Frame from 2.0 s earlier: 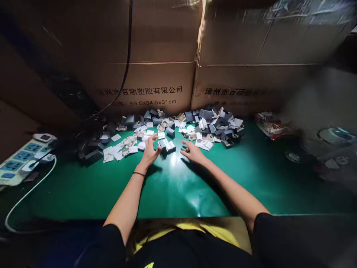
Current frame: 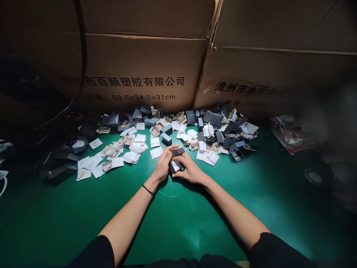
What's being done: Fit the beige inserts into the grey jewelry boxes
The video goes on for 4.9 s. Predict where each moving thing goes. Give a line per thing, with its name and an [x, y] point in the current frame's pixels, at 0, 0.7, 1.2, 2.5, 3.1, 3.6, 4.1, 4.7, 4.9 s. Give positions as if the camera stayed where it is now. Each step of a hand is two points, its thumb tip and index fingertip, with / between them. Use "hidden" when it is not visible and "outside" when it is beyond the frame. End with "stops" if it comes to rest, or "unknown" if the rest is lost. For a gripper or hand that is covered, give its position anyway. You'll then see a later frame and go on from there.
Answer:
grey hinged jewelry box: [176, 160] [172, 157] [175, 158] [183, 162] [186, 160] [186, 160] [229, 141] [249, 132] hidden
right hand: [171, 176]/[170, 162] [168, 172]/[166, 160] [175, 159]/[178, 155] [181, 155]/[181, 155] [182, 164]/[183, 162] [185, 163]/[185, 160] [226, 149]/[224, 132] [247, 134]/[254, 118] [212, 144]/[207, 148]

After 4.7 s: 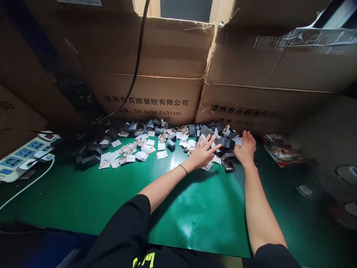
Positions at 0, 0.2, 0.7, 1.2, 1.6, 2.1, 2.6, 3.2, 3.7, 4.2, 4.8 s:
grey hinged jewelry box: [171, 144] [171, 144] [171, 144] [162, 148] [155, 145] [163, 149] [168, 149] [173, 152] [173, 153] [170, 152] [172, 155]
pale beige insert pad: [162, 154] [162, 154] [162, 154] [164, 154] [166, 153] [169, 152] [184, 145] [172, 151] [171, 152] [168, 152] hidden
left hand: [212, 155]/[219, 146] [174, 155]/[179, 151] [149, 155]/[152, 155] [155, 145]/[158, 144] [150, 142]/[157, 141] [158, 145]/[164, 145] [164, 147]/[170, 148] [169, 151]/[172, 148] [169, 151]/[173, 149] [167, 151]/[171, 148] [170, 152]/[174, 149]
right hand: [236, 143]/[242, 131] [206, 147]/[202, 151] [170, 144]/[172, 147] [160, 159]/[159, 160] [164, 152]/[166, 155] [170, 152]/[173, 152] [187, 145]/[185, 144] [171, 155]/[169, 157] [173, 157]/[168, 158] [174, 158]/[167, 156] [171, 153]/[171, 156]

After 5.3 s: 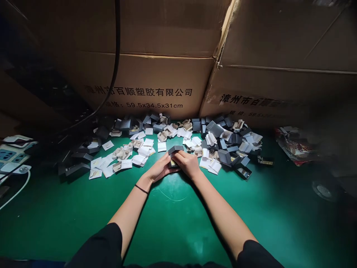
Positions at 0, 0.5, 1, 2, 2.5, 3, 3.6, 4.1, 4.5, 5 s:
grey hinged jewelry box: [175, 156] [175, 155] [164, 152] [146, 144] [147, 145] [153, 144] [96, 148] [136, 152] [172, 151] [177, 155]
folded beige insert: hidden hidden hidden [160, 132] [169, 144] [161, 158] [161, 158] [161, 158] hidden hidden
pale beige insert pad: hidden hidden hidden hidden hidden hidden hidden [172, 145] [186, 146] [180, 153]
left hand: [173, 156]/[177, 150] [171, 155]/[175, 152] [160, 150]/[166, 145] [142, 145]/[149, 141] [142, 144]/[151, 141] [148, 143]/[159, 142] [92, 154]/[101, 142] [135, 154]/[142, 147] [166, 149]/[177, 152] [173, 153]/[179, 153]
right hand: [174, 155]/[175, 159] [177, 155]/[172, 154] [186, 154]/[180, 154] [171, 134]/[168, 135] [175, 145]/[176, 144] [178, 145]/[176, 143] [127, 165]/[129, 161] [170, 148]/[168, 147] [188, 147]/[188, 143] [187, 150]/[185, 149]

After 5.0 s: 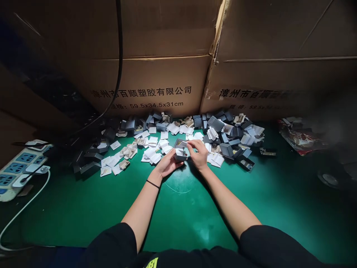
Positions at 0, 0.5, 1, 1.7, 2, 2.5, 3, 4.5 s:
grey hinged jewelry box: [180, 150] [182, 151] [181, 151] [181, 152] [181, 152] [181, 152] [160, 146] [174, 149]
left hand: [176, 149]/[182, 149] [176, 149]/[181, 149] [177, 149]/[181, 148] [176, 150]/[182, 150] [175, 149]/[182, 151] [176, 149]/[183, 151] [155, 143]/[165, 146] [166, 147]/[175, 147]
right hand: [189, 145]/[187, 144] [186, 146]/[183, 145] [187, 146]/[183, 146] [186, 146]/[182, 146] [186, 146]/[183, 148] [186, 146]/[186, 141] [178, 147]/[179, 144] [183, 153]/[180, 144]

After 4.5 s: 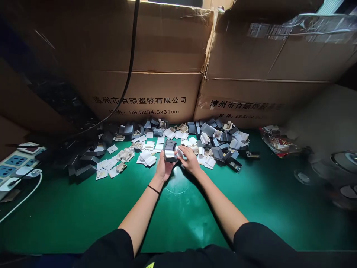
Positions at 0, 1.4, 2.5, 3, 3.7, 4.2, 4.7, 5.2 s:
left hand: [163, 149]/[172, 150] [164, 148]/[173, 148] [175, 155]/[172, 145] [174, 154]/[172, 146] stops
right hand: [179, 155]/[176, 147] [178, 158]/[176, 150] [178, 153]/[179, 147] [177, 158]/[178, 151] [176, 157]/[179, 155] [176, 157]/[177, 156] [176, 156]/[176, 157] [177, 154]/[179, 151]

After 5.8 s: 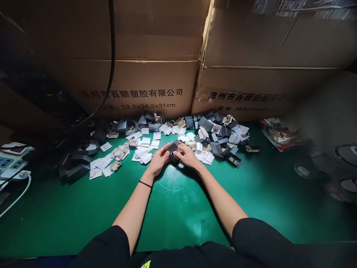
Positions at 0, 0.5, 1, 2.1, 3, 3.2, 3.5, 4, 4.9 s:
grey hinged jewelry box: [172, 150] [172, 150] [173, 150] [170, 149] [173, 152] [172, 154] [172, 155] [172, 155] [173, 158]
left hand: [171, 151]/[171, 143] [170, 151]/[170, 143] [171, 152]/[171, 145] [169, 150]/[169, 143] [169, 150]/[173, 150] [173, 153]/[175, 148] [171, 153]/[172, 150] [169, 151]/[172, 151] [171, 153]/[175, 149]
right hand: [174, 153]/[172, 152] [173, 153]/[172, 151] [174, 154]/[171, 153] [172, 154]/[168, 152] [174, 151]/[173, 156] [175, 150]/[178, 157] [177, 148]/[178, 143] [175, 149]/[173, 150] [174, 151]/[174, 146]

